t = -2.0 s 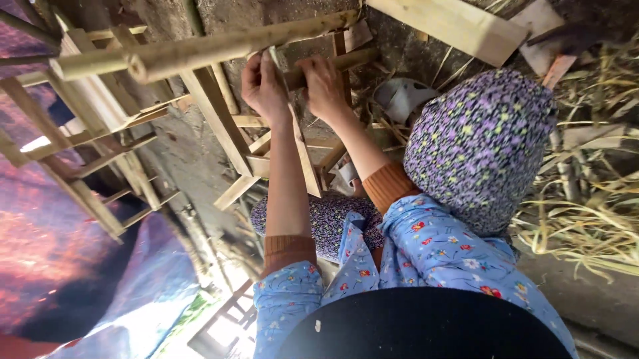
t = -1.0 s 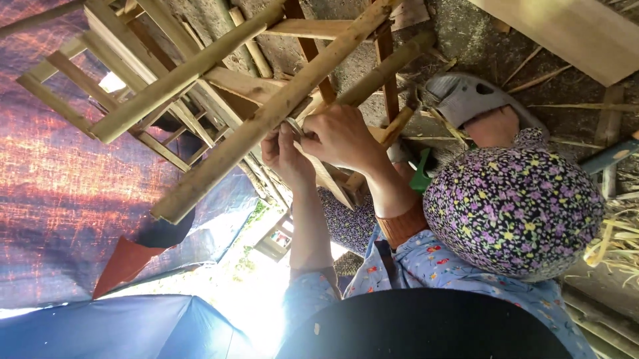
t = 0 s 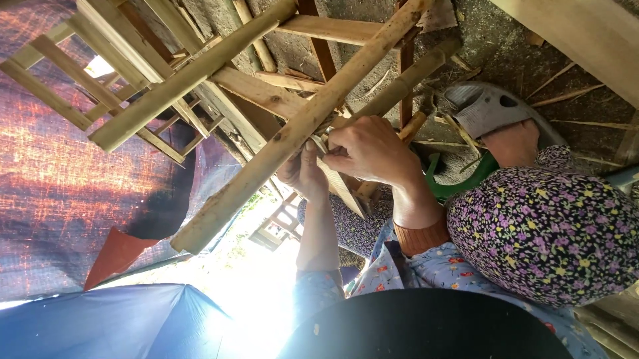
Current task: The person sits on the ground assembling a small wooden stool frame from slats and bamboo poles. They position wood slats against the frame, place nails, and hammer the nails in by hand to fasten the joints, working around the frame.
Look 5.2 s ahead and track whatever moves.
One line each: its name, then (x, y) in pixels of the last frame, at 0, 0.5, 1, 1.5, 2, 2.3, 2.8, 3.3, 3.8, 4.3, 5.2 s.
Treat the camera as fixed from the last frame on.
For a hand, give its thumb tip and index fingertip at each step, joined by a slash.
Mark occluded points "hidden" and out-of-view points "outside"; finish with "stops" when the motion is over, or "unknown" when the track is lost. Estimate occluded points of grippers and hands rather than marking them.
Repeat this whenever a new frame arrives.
pale flat wooden slat: (336, 179) (336, 180) (312, 171) (301, 177) (312, 154) (299, 181) (326, 154) (328, 147) (328, 148) (329, 151) (332, 162)
left hand: (310, 144)/(303, 142) (301, 148)/(290, 142) (328, 201)/(323, 203) (340, 209)/(279, 181) (337, 181)/(298, 164) (318, 204)/(305, 180) (318, 161)/(327, 150) (318, 145)/(326, 145) (318, 145)/(327, 144) (312, 148)/(322, 149) (329, 183)/(295, 159)
right hand: (320, 152)/(341, 157) (324, 155)/(343, 154) (301, 214)/(305, 212) (326, 171)/(328, 171) (356, 170)/(359, 163) (343, 167)/(346, 158) (346, 135)/(347, 132) (347, 126)/(349, 121) (323, 135)/(321, 127) (332, 123)/(329, 115) (387, 74)/(387, 59)

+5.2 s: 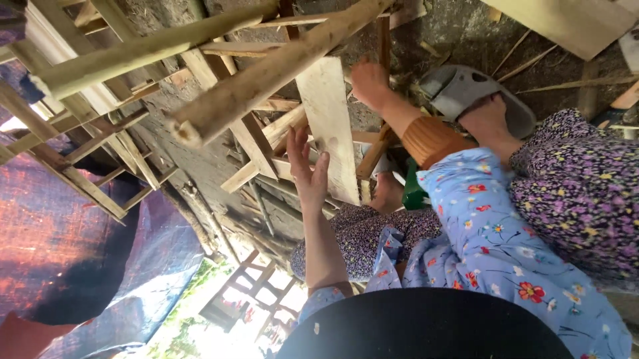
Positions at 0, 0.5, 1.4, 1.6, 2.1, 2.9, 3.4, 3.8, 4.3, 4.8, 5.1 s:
pale flat wooden slat: (329, 130) (317, 134) (370, 124) (374, 125) (381, 124) (378, 125) (378, 125) (381, 126) (381, 125) (388, 123) (394, 120)
short thick bamboo pole: hidden (434, 61) (422, 63) (416, 59) (414, 60) (413, 63) (413, 63) (412, 64) (411, 64) (411, 70) (411, 71)
left hand: (327, 152)/(292, 128) (304, 164)/(272, 141) (395, 134)/(342, 98) (396, 135)/(351, 93) (408, 129)/(358, 93) (400, 132)/(355, 95) (402, 131)/(354, 94) (404, 133)/(359, 94) (408, 129)/(358, 93) (394, 103)/(367, 85) (396, 106)/(372, 81)
right hand: (364, 79)/(363, 67) (492, 59)/(495, 31) (436, 47)/(432, 40) (431, 45)/(426, 32) (424, 45)/(425, 40) (429, 46)/(428, 41) (429, 46)/(427, 38) (428, 48)/(425, 42) (429, 46)/(425, 39) (435, 55)/(422, 41) (436, 55)/(424, 43)

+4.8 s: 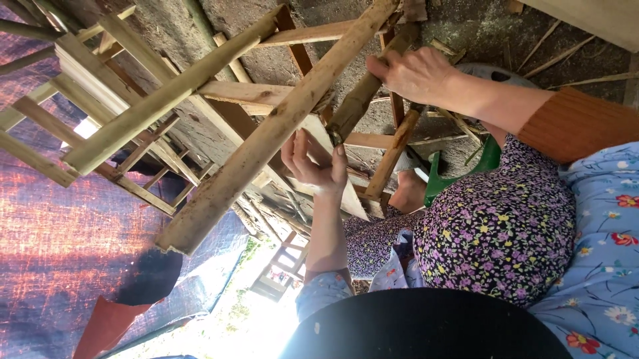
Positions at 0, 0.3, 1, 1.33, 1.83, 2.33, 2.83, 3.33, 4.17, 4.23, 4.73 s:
pale flat wooden slat: (329, 163) (332, 162) (328, 165) (329, 158) (349, 126) (349, 128) (335, 142) (334, 145) (335, 173) (339, 173) (350, 170)
short thick bamboo pole: (369, 85) (370, 86) (369, 88) (376, 80) hidden hidden hidden (380, 63) stops
left hand: (335, 141)/(302, 132) (334, 146)/(303, 132) (329, 145)/(301, 136) (333, 135)/(305, 124) (328, 114)/(347, 102) (343, 116)/(348, 109) (326, 136)/(299, 135) (332, 134)/(297, 128) (340, 128)/(304, 112) (341, 128)/(304, 111) (336, 126)/(306, 111)
right hand: (395, 62)/(378, 51) (395, 62)/(380, 52) (391, 68)/(376, 59) (389, 59)/(385, 54) (382, 128)/(384, 129) (345, 197)/(353, 192) (351, 195)/(351, 190) (356, 197)/(365, 196) (422, 111)/(401, 90) (423, 113)/(403, 95) (403, 62)/(399, 64)

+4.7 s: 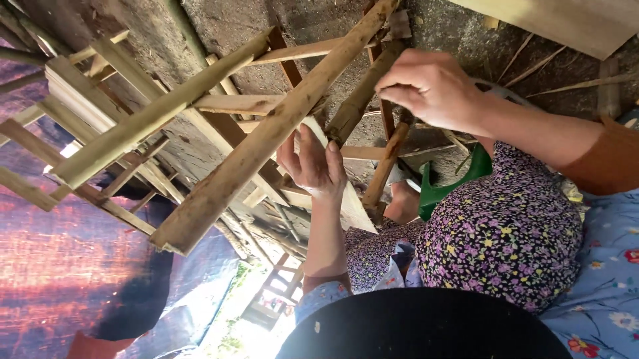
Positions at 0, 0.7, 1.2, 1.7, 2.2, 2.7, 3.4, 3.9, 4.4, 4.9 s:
short thick bamboo pole: (363, 93) (363, 93) (371, 85) (368, 84) (368, 85) (369, 83) (368, 83) (367, 83) (369, 81) (374, 66)
left hand: (329, 140)/(304, 127) (335, 138)/(306, 125) (337, 135)/(307, 121) (336, 131)/(308, 118) (336, 133)/(308, 118) (334, 132)/(307, 119) (335, 131)/(310, 116) (333, 128)/(310, 116) (335, 128)/(310, 116) (325, 126)/(309, 116)
right hand: (385, 89)/(382, 90) (367, 113)/(356, 102) (364, 119)/(345, 113) (362, 121)/(342, 108) (361, 123)/(341, 109) (361, 122)/(340, 109) (361, 119)/(341, 108) (362, 116)/(341, 108) (367, 116)/(348, 104) (338, 107)/(332, 112)

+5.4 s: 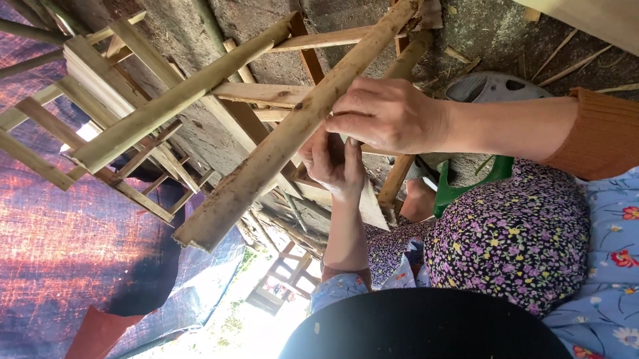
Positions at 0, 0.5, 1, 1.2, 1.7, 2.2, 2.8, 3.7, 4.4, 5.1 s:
pale flat wooden slat: (362, 184) (364, 182) (364, 173) (366, 175) (366, 192) (359, 186) (367, 183) (368, 180) (372, 178) (373, 174)
short thick bamboo pole: (401, 67) (401, 67) (401, 67) (401, 67) (401, 67) (378, 95) (390, 87) (401, 83) (413, 77) (413, 77)
left hand: (352, 133)/(325, 118) (343, 121)/(335, 119) (332, 124)/(328, 120) (332, 127)/(325, 123) (319, 116)/(320, 123) (320, 110)/(326, 117) (325, 112)/(325, 120) (326, 123)/(323, 119) (331, 109)/(330, 117) (331, 106)/(331, 114)
right hand: (333, 119)/(328, 122) (335, 120)/(332, 124) (369, 89)/(362, 87) (390, 91)/(384, 92) (402, 115)/(395, 114) (375, 113)/(368, 88) (376, 108)/(367, 89) (381, 108)/(369, 87) unknown

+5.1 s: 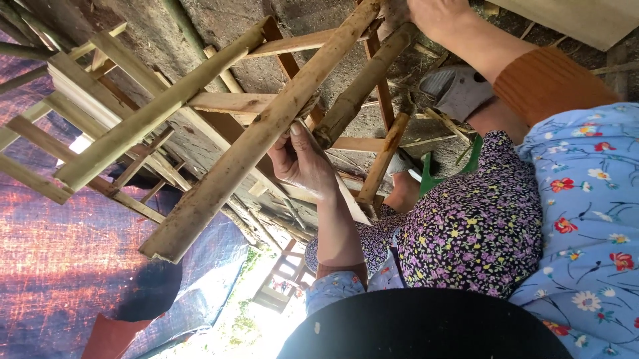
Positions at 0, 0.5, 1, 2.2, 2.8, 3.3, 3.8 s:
short thick bamboo pole: (363, 85) (363, 85) (363, 85) (354, 79) stops
left hand: (291, 117)/(292, 125) (295, 118)/(295, 126) (294, 118)/(293, 125) (292, 135)/(282, 130) stops

